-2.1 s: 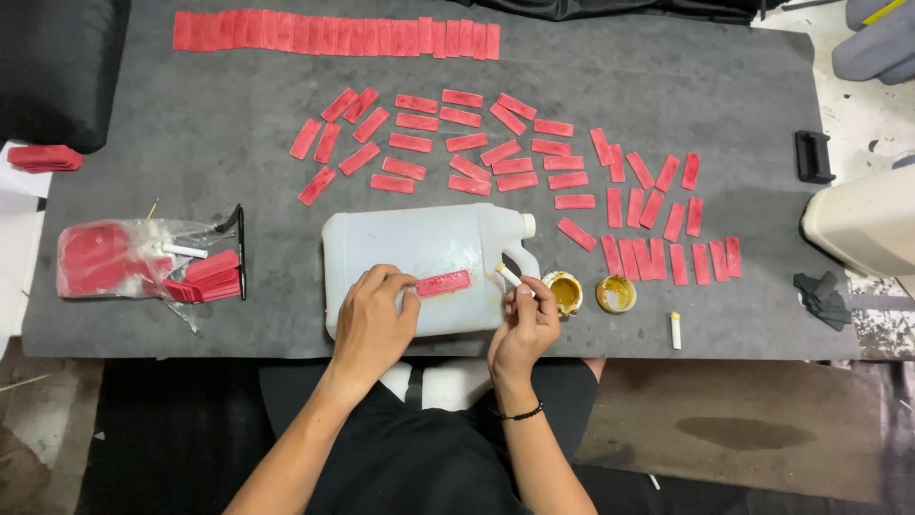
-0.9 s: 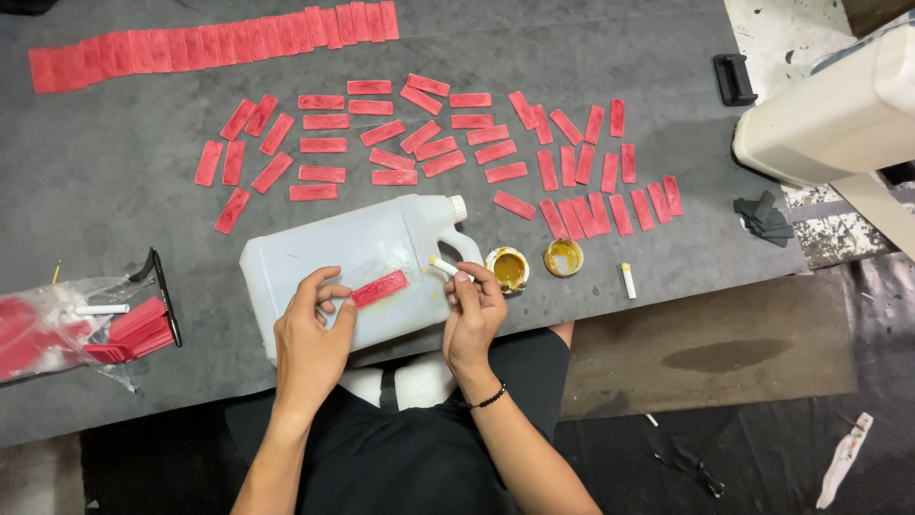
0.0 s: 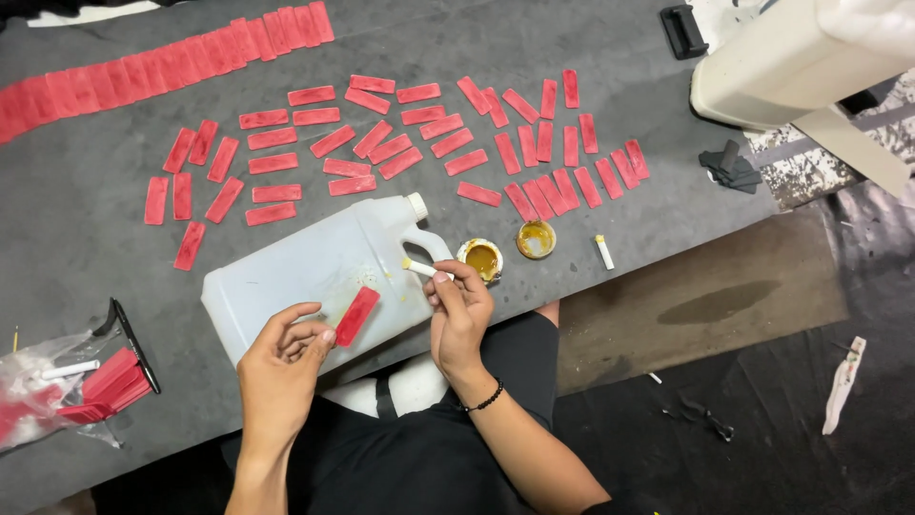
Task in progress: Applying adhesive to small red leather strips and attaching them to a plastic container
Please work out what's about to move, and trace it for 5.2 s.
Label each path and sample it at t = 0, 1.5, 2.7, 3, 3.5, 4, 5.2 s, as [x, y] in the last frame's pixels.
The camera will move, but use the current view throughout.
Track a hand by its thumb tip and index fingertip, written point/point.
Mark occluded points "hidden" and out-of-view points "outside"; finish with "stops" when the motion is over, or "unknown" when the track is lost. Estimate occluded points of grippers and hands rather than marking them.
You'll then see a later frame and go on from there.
white glue applicator stick: [425, 269] [596, 245] [414, 326] [366, 346] [335, 354] [347, 351] [358, 347]
red leather strip: [356, 316] [517, 77] [502, 82] stops
white applicator stick: [70, 369] [70, 369] [70, 369] [70, 361] [71, 347] [76, 342] [76, 342]
left hand: [330, 334]/[321, 309] [476, 68]/[508, 50] [131, 379]/[119, 361] [92, 394]/[76, 358] [118, 378]/[121, 350] [95, 370]/[109, 347] [79, 391]/[100, 345]
right hand: [440, 275]/[435, 268] [606, 256]/[602, 248] [428, 333]/[426, 322] [379, 350]/[377, 341] [349, 357]/[346, 349] [360, 354]/[360, 346] [371, 351]/[371, 343]

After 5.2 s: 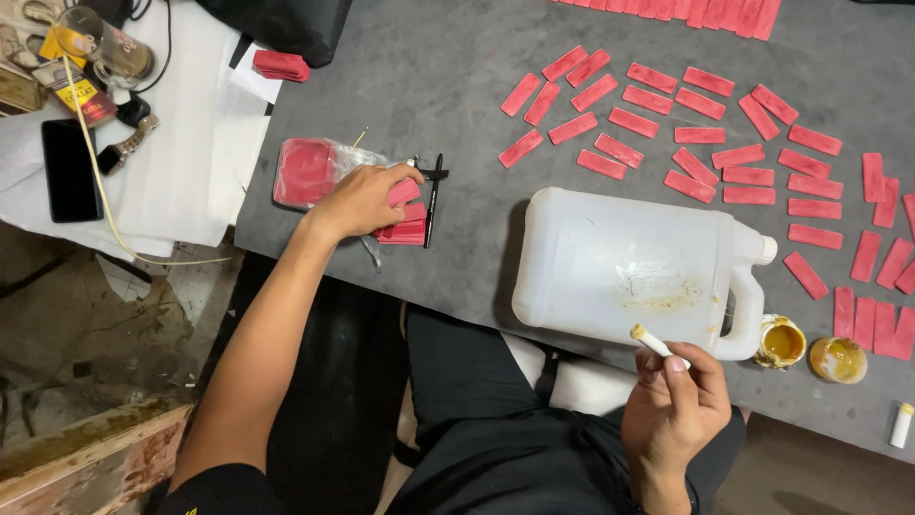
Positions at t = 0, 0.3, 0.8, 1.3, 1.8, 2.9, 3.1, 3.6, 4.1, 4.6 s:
white glue applicator stick: [658, 345] [656, 343] [659, 345] [671, 350] [726, 379] [751, 383] [751, 383] [756, 379] [809, 370] [800, 346]
red leather strip: hidden hidden hidden hidden hidden hidden [662, 240] [658, 296] [650, 295] [650, 295]
small stack of red leather strips: [403, 192] [399, 186] [409, 187] [419, 187] [651, 250] [650, 245] [659, 251] [650, 243] stops
left hand: [391, 210]/[418, 185] [386, 199]/[416, 177] [395, 208]/[420, 184] [412, 192]/[437, 181] [617, 241]/[669, 251] [642, 246]/[669, 234] [647, 247]/[676, 235] [665, 298]/[660, 299] [639, 264]/[645, 259] [624, 252]/[629, 251]
right hand: [674, 359]/[674, 351] [673, 358]/[672, 350] [678, 360]/[678, 352] [688, 364]/[688, 354] [744, 398]/[741, 388] [768, 401]/[769, 392] [768, 400]/[770, 390] [773, 396]/[770, 388] [824, 379]/[828, 372] [796, 344]/[800, 338]

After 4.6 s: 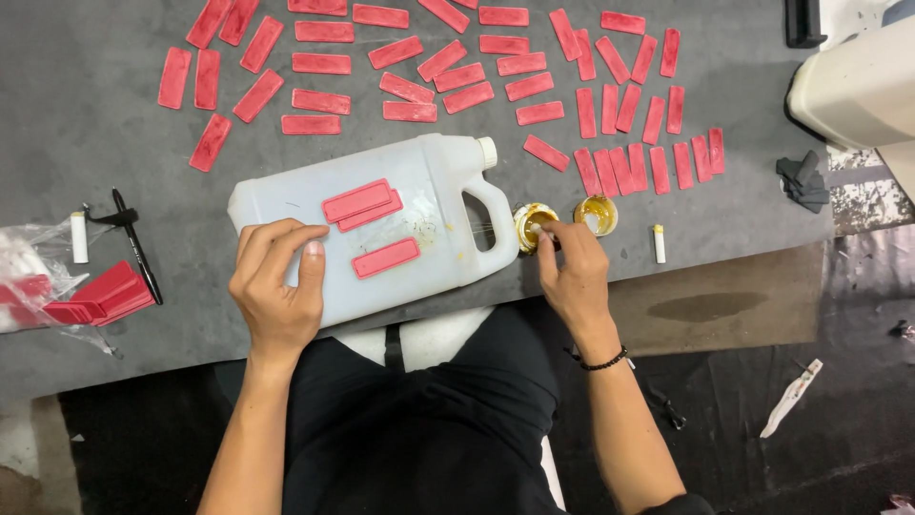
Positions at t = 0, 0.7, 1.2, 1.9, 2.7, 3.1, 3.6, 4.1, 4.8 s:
white glue applicator stick: [546, 233] [589, 261] [588, 254] [403, 265] [367, 273] [348, 267] [349, 265] [357, 270] [348, 268]
left hand: [311, 239]/[326, 231] [310, 239]/[325, 233] [304, 243]/[320, 240] [288, 240]/[303, 239] stops
right hand: [543, 233]/[542, 226] [599, 263]/[600, 255] [606, 256]/[606, 251] [411, 267]/[407, 263] [375, 274]/[369, 271] [359, 271]/[349, 269] [362, 269]/[352, 266] [369, 274]/[358, 272] [359, 271]/[349, 268]

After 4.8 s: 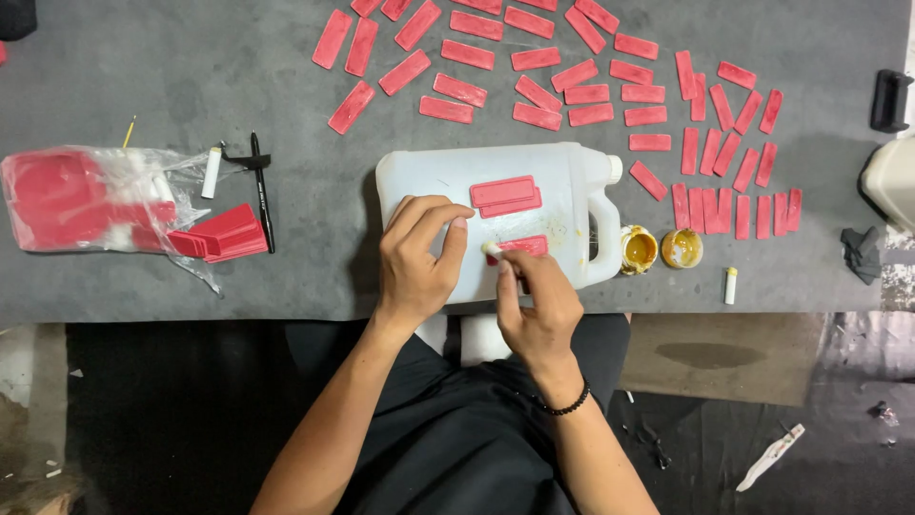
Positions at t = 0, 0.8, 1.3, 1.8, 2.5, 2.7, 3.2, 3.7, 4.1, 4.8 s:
white glue applicator stick: [497, 253] [545, 241] [555, 246] [529, 263] [526, 250] [524, 259] [551, 252] [552, 247] [529, 290] [597, 270]
left hand: [456, 216]/[470, 214] [454, 215]/[470, 215] [456, 215]/[472, 215] [456, 214]/[471, 215] [456, 215]/[469, 215] [456, 215]/[469, 215] [454, 216]/[469, 214] [455, 215]/[471, 215] [455, 221]/[469, 217] [488, 275]/[488, 256]
right hand: [506, 258]/[500, 254] [554, 248]/[550, 243] [566, 251]/[559, 247] [535, 270]/[528, 267] [534, 252]/[528, 246] [532, 257]/[526, 254] [559, 256]/[555, 251] [564, 252]/[558, 248] [537, 286]/[531, 284] [611, 271]/[607, 267]

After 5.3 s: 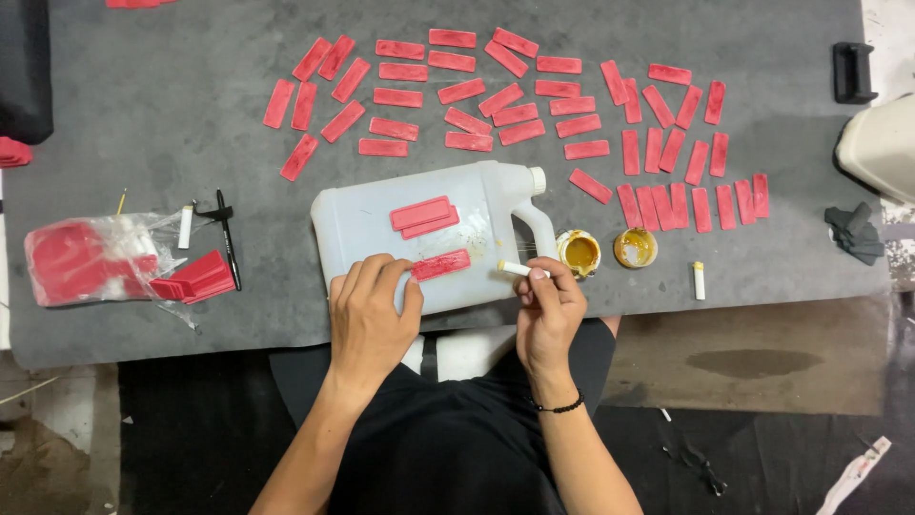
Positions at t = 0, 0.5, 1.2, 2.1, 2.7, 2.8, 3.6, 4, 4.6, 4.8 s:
white glue applicator stick: [522, 269] [523, 269] [544, 277] [700, 304] [709, 292] [712, 293] [639, 289] [528, 275] [565, 297] [580, 293]
red leather strip: [440, 265] [446, 272] [470, 283] [751, 125] [745, 117] [744, 116] [736, 104] stops
red leather strip: hidden hidden hidden hidden hidden hidden hidden [414, 212] [439, 245] [448, 254]
left hand: [410, 282]/[410, 270] [437, 300]/[423, 263] [451, 314]/[446, 272] [727, 123]/[761, 103] [723, 74]/[755, 88] [722, 72]/[760, 85] [574, 198]/[569, 207] [395, 256]/[385, 244] [429, 264]/[423, 240] [441, 276]/[434, 249]
right hand: [535, 270]/[530, 264] [537, 270]/[532, 263] [560, 280]/[554, 272] [712, 311]/[707, 303] [721, 300]/[715, 291] [725, 302]/[718, 293] [656, 295]/[648, 286] [544, 281]/[539, 271] [580, 303]/[578, 294] [594, 298]/[593, 289]

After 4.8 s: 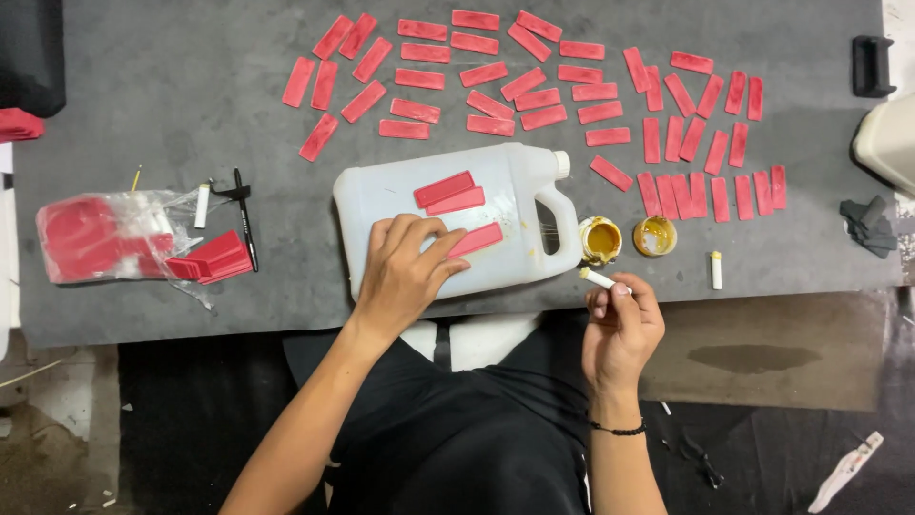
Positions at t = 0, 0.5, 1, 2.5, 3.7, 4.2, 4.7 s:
white glue applicator stick: [603, 280] [615, 241] [634, 261] [491, 240] [478, 242] [479, 234] [490, 234]
left hand: [467, 261]/[462, 233] [451, 238]/[451, 222] [448, 234]/[448, 227] [408, 225]/[416, 214] stops
right hand: [618, 286]/[617, 276] [614, 240]/[614, 234] [633, 259]/[634, 256] [497, 242]/[495, 236] [487, 244]/[481, 241] [485, 238]/[482, 233] [501, 236]/[494, 234]

